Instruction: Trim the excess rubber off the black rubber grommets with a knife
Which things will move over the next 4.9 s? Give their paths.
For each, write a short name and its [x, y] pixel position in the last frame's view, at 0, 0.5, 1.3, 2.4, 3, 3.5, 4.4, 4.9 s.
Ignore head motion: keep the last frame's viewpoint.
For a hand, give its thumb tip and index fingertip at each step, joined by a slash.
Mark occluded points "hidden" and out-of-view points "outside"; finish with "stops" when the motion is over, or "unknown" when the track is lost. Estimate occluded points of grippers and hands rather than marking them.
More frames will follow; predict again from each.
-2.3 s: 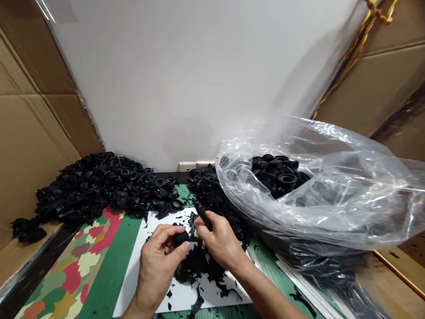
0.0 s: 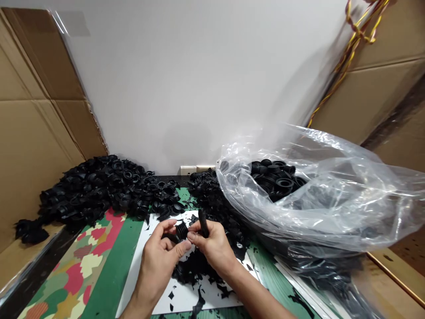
black pen-shaped trimming knife: [203, 224] [199, 227] [208, 218] [206, 218] [202, 225] [211, 216] [209, 217] [207, 218]
left hand: [188, 237]/[176, 224] [187, 241]/[182, 227] [185, 236]/[179, 227] [182, 238]/[177, 226] [183, 239]/[177, 225] [180, 230]/[179, 221] stops
right hand: [187, 235]/[189, 234] [184, 236]/[189, 240] [190, 226]/[199, 233] [187, 228]/[196, 234] [185, 232]/[188, 239] [194, 221]/[195, 227] [191, 222]/[192, 226] [188, 223]/[190, 227]

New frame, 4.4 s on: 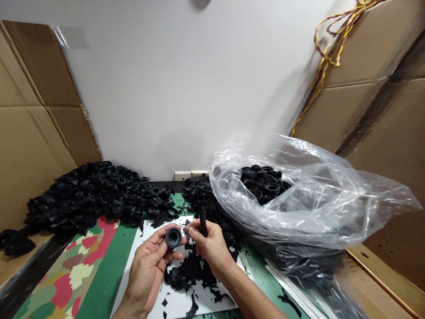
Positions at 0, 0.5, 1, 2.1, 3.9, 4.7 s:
black pen-shaped trimming knife: [203, 222] [200, 223] [200, 224] [199, 225] [281, 155] [226, 212]
black ribbed rubber grommet: [173, 237] [173, 237] [175, 238] [182, 243] [271, 166] hidden
black ribbed rubber grommet: hidden hidden hidden hidden [157, 245] [172, 237]
left hand: [172, 236]/[176, 226] [172, 235]/[176, 225] [175, 236]/[178, 226] [183, 236]/[176, 234] [146, 224]/[144, 224] [164, 239]/[174, 232]
right hand: [185, 228]/[186, 232] [183, 229]/[185, 232] [182, 229]/[184, 235] [181, 233]/[186, 233] [278, 165]/[270, 160] [208, 209]/[198, 225]

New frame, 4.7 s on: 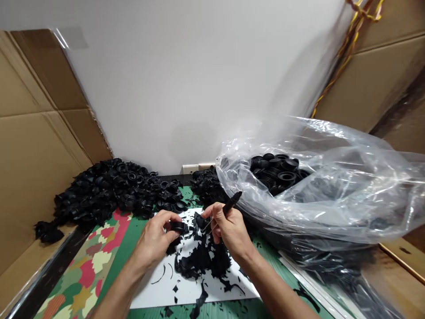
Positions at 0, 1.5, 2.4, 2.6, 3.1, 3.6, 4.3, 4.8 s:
black pen-shaped trimming knife: [231, 203] [220, 211] [206, 216] [203, 218] [196, 220] [216, 204] [203, 217] [194, 223]
black ribbed rubber grommet: [178, 228] [183, 231] [185, 229] [186, 233] [185, 243] [177, 235] [182, 228] [175, 230]
left hand: [171, 230]/[180, 223] [186, 231]/[175, 227] [186, 225]/[182, 234] [189, 233]/[184, 219] [193, 253]/[193, 257] [183, 241]/[180, 227] [178, 218]/[176, 225] [176, 218]/[173, 222]
right hand: [212, 201]/[204, 217] [211, 209]/[208, 214] [194, 220]/[194, 226] [196, 223]/[196, 230] [197, 221]/[197, 228] [211, 207]/[208, 207] [188, 230]/[188, 228] [187, 227]/[180, 220]

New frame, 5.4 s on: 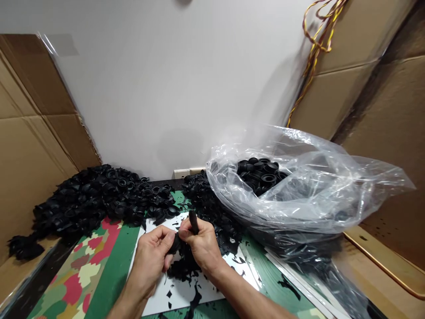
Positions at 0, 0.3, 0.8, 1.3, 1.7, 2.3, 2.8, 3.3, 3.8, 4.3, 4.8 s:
black pen-shaped trimming knife: [193, 222] [218, 200] [202, 217] [185, 245] [171, 264] [204, 217] [200, 223] [199, 227] [197, 219] [193, 226] [184, 236]
black ribbed rubber grommet: [177, 242] [173, 242] [166, 241] [166, 239] [168, 237] [164, 234] [165, 235] [165, 239] [167, 239] [171, 239] [174, 238]
left hand: [179, 228]/[176, 242] [202, 270]/[191, 291] [168, 229]/[170, 230] [165, 227]/[169, 226] [178, 233]/[174, 227] [160, 221]/[167, 225] [161, 226]/[173, 230] [156, 228]/[172, 232] [158, 228]/[177, 237] [164, 225]/[174, 240] [172, 229]/[174, 242]
right hand: [180, 234]/[184, 238] [199, 211]/[202, 220] [195, 215]/[192, 219] [181, 236]/[172, 237] [184, 242]/[176, 251] [196, 216]/[197, 222] [193, 223]/[196, 232] [189, 226]/[191, 235] [186, 220]/[186, 232] [182, 230]/[185, 241] [182, 241]/[185, 250]

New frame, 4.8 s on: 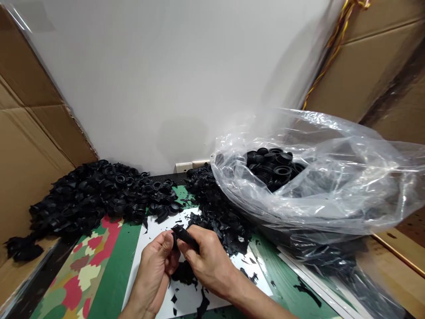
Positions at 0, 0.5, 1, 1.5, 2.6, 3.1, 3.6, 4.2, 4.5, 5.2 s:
black pen-shaped trimming knife: [187, 237] [193, 227] [192, 237] [173, 266] [181, 250] [201, 219] [198, 226] [207, 213] [205, 220] [188, 247]
black ribbed rubber grommet: [176, 241] [165, 238] [167, 234] [174, 235] [185, 239] [171, 239] [176, 238] [179, 244] [173, 236] [176, 239]
left hand: [173, 232]/[175, 244] [162, 231]/[167, 229] [167, 229]/[170, 229] [176, 234]/[174, 228] [187, 247]/[183, 235] [167, 235]/[172, 227] [172, 233]/[175, 228] [176, 239]/[179, 231] [172, 232]/[176, 230] [179, 240]/[174, 229]
right hand: [185, 243]/[188, 254] [199, 236]/[197, 236] [187, 241]/[187, 250] [185, 247]/[180, 251] [192, 243]/[186, 240] [199, 229]/[201, 233] [190, 229]/[191, 238] [203, 220]/[206, 226] [200, 223]/[204, 232] [191, 249]/[183, 255]

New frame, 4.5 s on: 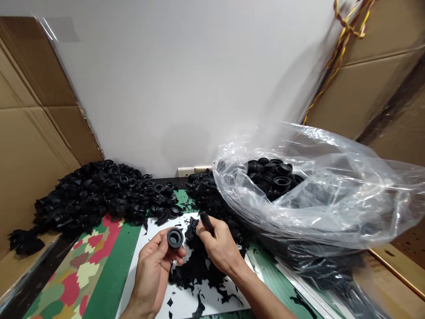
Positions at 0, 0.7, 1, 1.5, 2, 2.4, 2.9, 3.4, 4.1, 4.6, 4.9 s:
black pen-shaped trimming knife: [207, 223] [188, 249] [187, 247] [202, 228] [180, 273] [192, 239] [207, 225] [195, 246] [207, 223] [197, 233] [198, 229]
left hand: [173, 233]/[177, 232] [180, 241]/[175, 231] [182, 239]/[176, 232] [170, 231]/[176, 230] [174, 232]/[176, 229] [173, 233]/[179, 231] [171, 233]/[177, 229] [171, 234]/[176, 229] [172, 235]/[175, 230] [174, 234]/[176, 228] [179, 236]/[182, 230]
right hand: [201, 227]/[205, 236] [191, 252]/[183, 256] [191, 254]/[186, 259] [197, 232]/[200, 242] [190, 250]/[181, 254] [201, 233]/[196, 234] [204, 226]/[202, 227] [189, 246]/[180, 248] [201, 228]/[202, 235] [191, 232]/[188, 240] [188, 234]/[189, 239]

